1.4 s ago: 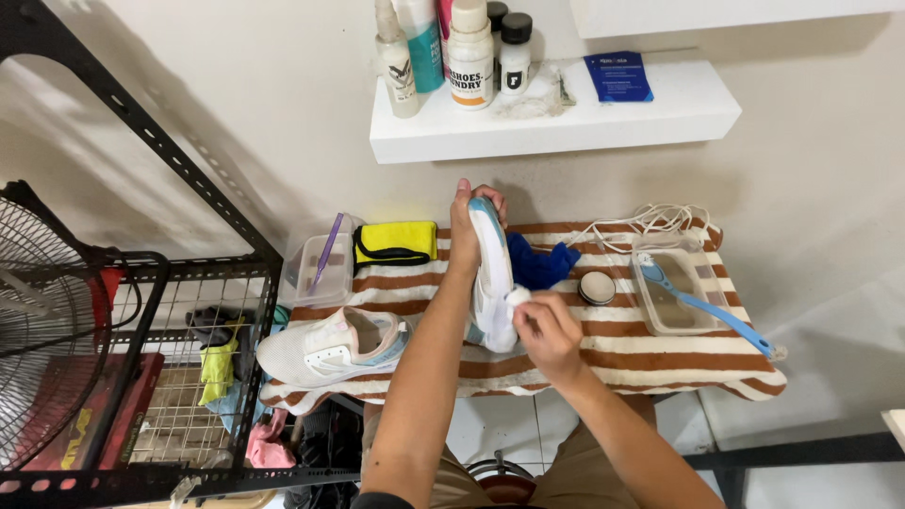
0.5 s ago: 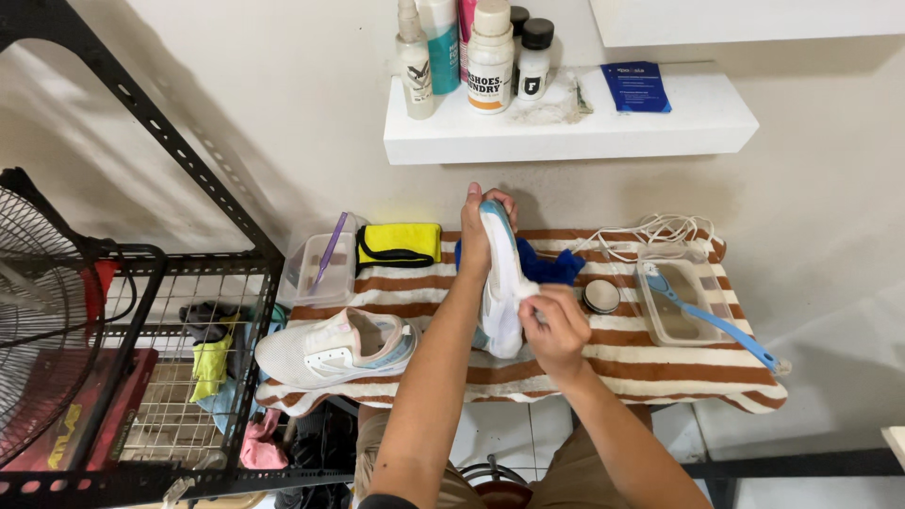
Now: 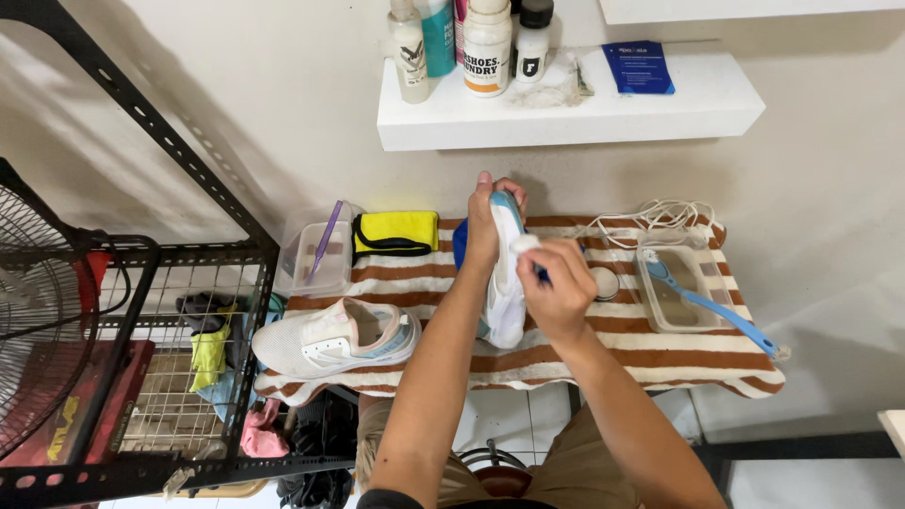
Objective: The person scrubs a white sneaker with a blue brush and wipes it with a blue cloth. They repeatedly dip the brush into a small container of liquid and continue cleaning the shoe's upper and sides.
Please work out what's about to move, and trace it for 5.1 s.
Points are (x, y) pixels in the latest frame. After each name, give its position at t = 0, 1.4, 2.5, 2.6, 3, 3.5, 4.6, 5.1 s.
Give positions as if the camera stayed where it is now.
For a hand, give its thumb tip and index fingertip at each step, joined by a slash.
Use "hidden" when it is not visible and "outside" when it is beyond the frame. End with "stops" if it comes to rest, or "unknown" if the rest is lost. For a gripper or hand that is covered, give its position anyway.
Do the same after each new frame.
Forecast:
small white and blue sponge: (525, 245) (524, 281) (527, 313) (524, 295) (526, 294) (522, 306) (524, 269) (528, 288)
left hand: (486, 172)/(520, 202) (471, 168)/(506, 199) (468, 168)/(505, 199) (470, 168)/(507, 199) (469, 169)/(505, 200) (457, 171)/(493, 199) (468, 167)/(505, 197) (469, 170)/(505, 199)
right hand: (526, 246)/(525, 258) (524, 282)/(523, 289) (524, 313)/(522, 320) (526, 295)/(523, 302) (528, 293)/(526, 299) (523, 307)/(522, 309) (521, 270)/(520, 275) (529, 289)/(527, 292)

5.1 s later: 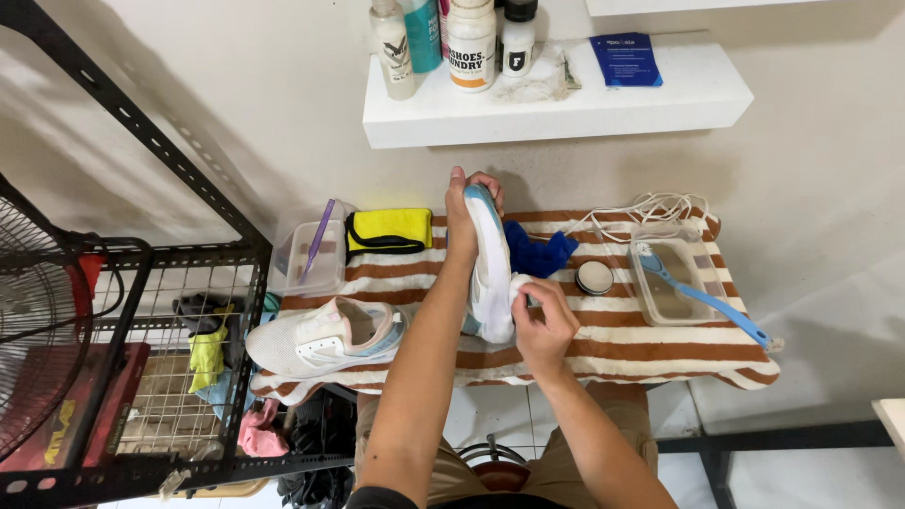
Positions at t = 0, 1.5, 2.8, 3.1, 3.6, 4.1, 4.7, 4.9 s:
white sneaker with light blue trim: (489, 266) (485, 265) (485, 264) (484, 266) (480, 266) (477, 271) (498, 283) (489, 296)
blue cloth: (539, 250) (539, 250) (539, 250) (539, 250) (539, 250) (539, 250) (515, 218) (490, 246)
small white and blue sponge: (519, 284) hidden hidden (501, 308) (518, 340) (583, 271) (597, 282) (597, 282)
left hand: (457, 167)/(494, 195) (444, 168)/(482, 194) (454, 162)/(491, 192) (454, 163)/(490, 194) (435, 165)/(474, 192) (418, 177)/(460, 197) (452, 181)/(496, 200) (454, 183)/(490, 211)
right hand: (520, 286)/(518, 288) (493, 328)/(495, 328) (499, 344)/(503, 340) (499, 327)/(503, 323) (522, 337)/(518, 348) (590, 260)/(579, 246) (500, 217)/(518, 205) (484, 256)/(480, 250)

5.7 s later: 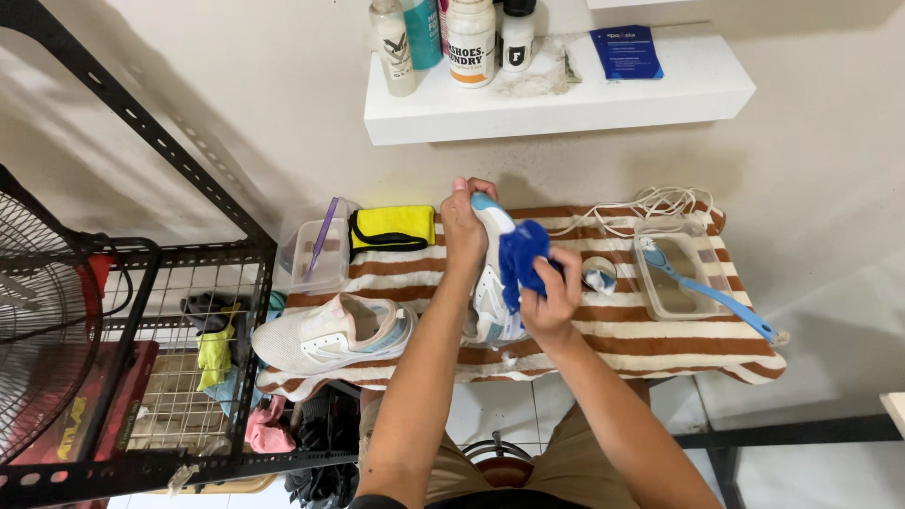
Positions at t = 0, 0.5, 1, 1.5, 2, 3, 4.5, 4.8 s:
white sneaker with light blue trim: (493, 280) (494, 267) (491, 267) (500, 304) (499, 293) (481, 272) (499, 293) (506, 293)
blue cloth: (523, 259) (519, 322) (524, 320) (520, 226) (537, 229) (542, 304) (522, 305) (531, 298)
left hand: (454, 177)/(495, 202) (443, 171)/(484, 193) (441, 174)/(483, 193) (500, 175)/(521, 204) (456, 261)/(478, 263) (482, 282)/(498, 297) (463, 259)/(475, 282) (480, 280)/(491, 300)
right hand: (529, 269)/(532, 262) (500, 348)/(507, 341) (491, 371)/(492, 359) (497, 276)/(501, 253) (528, 260)/(523, 237) (509, 334)/(501, 304) (506, 279)/(520, 244) (520, 264)/(517, 252)

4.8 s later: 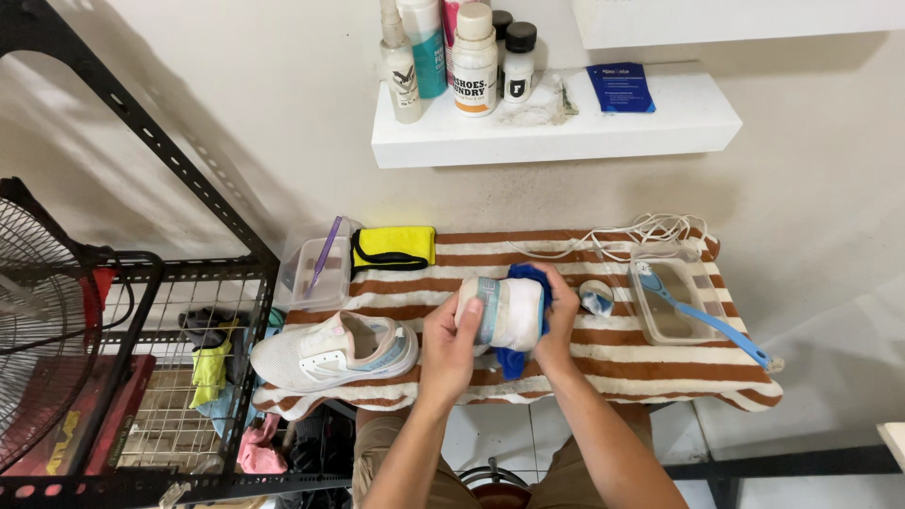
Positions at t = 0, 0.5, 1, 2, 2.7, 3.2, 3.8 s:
white sneaker with light blue trim: (503, 310) (469, 282) (477, 279) (465, 278) (476, 280) (490, 281) (477, 281)
blue cloth: (527, 314) (516, 258) (525, 254) stops
small white and blue sponge: (598, 301) (598, 301) (589, 298) (681, 262) (590, 283) (591, 287) (587, 295)
left hand: (478, 296)/(489, 316) (446, 266)/(449, 289) (458, 270)/(455, 250) (433, 261)/(438, 287) (449, 265)/(454, 291) (464, 267)/(465, 298) (450, 266)/(454, 294)
right hand: (517, 282)/(515, 270) (544, 241)/(558, 210) (598, 306)/(590, 293) (691, 265)/(691, 258) (598, 282)/(596, 282) (599, 283)/(597, 283) (590, 292)/(589, 290)

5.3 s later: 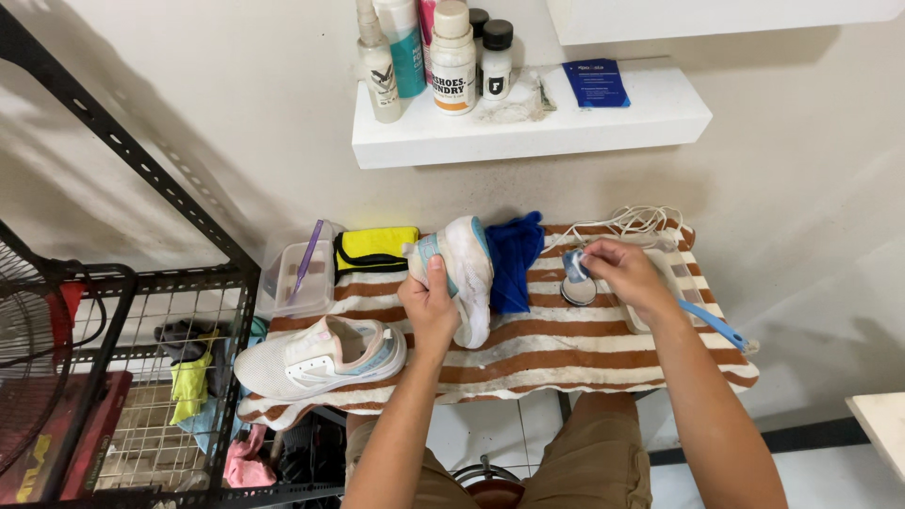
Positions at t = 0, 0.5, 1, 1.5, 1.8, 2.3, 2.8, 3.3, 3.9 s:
white sneaker with light blue trim: (461, 277) (499, 287) (493, 314) (478, 334) (473, 335) stops
small white and blue sponge: (575, 264) (565, 237) (511, 287) (504, 282) (498, 287) (477, 312) (482, 307) (487, 304) (481, 315)
left hand: (432, 261)/(438, 288) (486, 250)/(480, 286) (502, 250)/(496, 284) (487, 248)/(493, 267) (482, 251)/(477, 262) (479, 249)/(470, 265) (476, 255)/(478, 266) (483, 259)/(488, 273) (481, 258)/(487, 273)
right hand: (585, 261)/(578, 255) (576, 237)/(575, 228) (526, 289)/(515, 286) (512, 282)/(511, 283) (506, 285)/(505, 290) (482, 313)/(482, 315) (485, 305)/(485, 309) (492, 301)/(494, 307) (486, 312)/(487, 320)

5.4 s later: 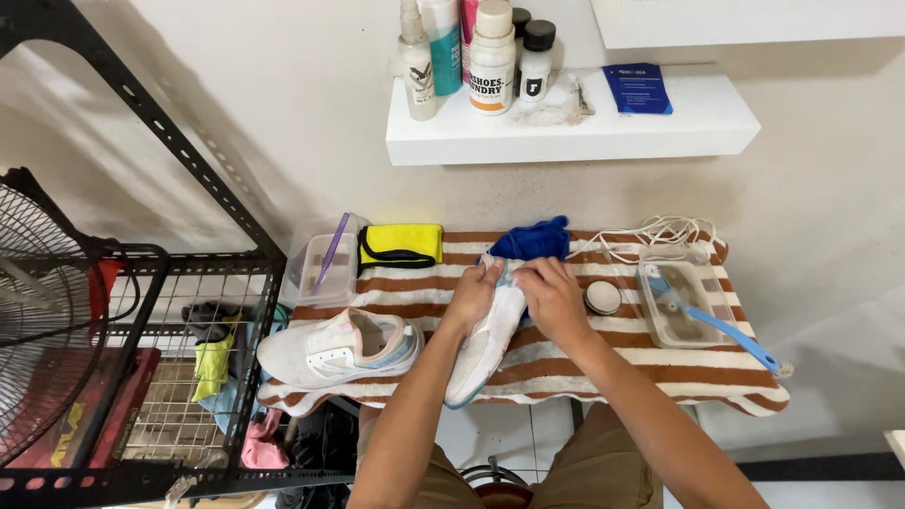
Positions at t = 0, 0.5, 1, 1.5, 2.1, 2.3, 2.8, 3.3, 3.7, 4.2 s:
small white and blue sponge: (511, 274) (517, 275) (520, 278) (511, 296) (504, 324) (505, 337) (481, 398) (469, 405) (462, 413) (508, 340)
left hand: (500, 260)/(510, 279) (507, 264)/(511, 287) (510, 264)/(516, 285) (507, 265)/(511, 288) (506, 265)/(509, 287) (506, 266)/(508, 288) (502, 265)/(505, 287) (506, 262)/(496, 290) (504, 260)/(492, 288) (504, 265)/(507, 289)
right hand: (519, 279)/(515, 282) (526, 273)/(521, 275) (526, 276)/(524, 277) (517, 292)/(514, 295) (510, 323)/(500, 325) (509, 332)/(502, 333) (489, 397)/(478, 400) (466, 405)/(469, 398) (458, 409)/(462, 412) (519, 337)/(508, 338)

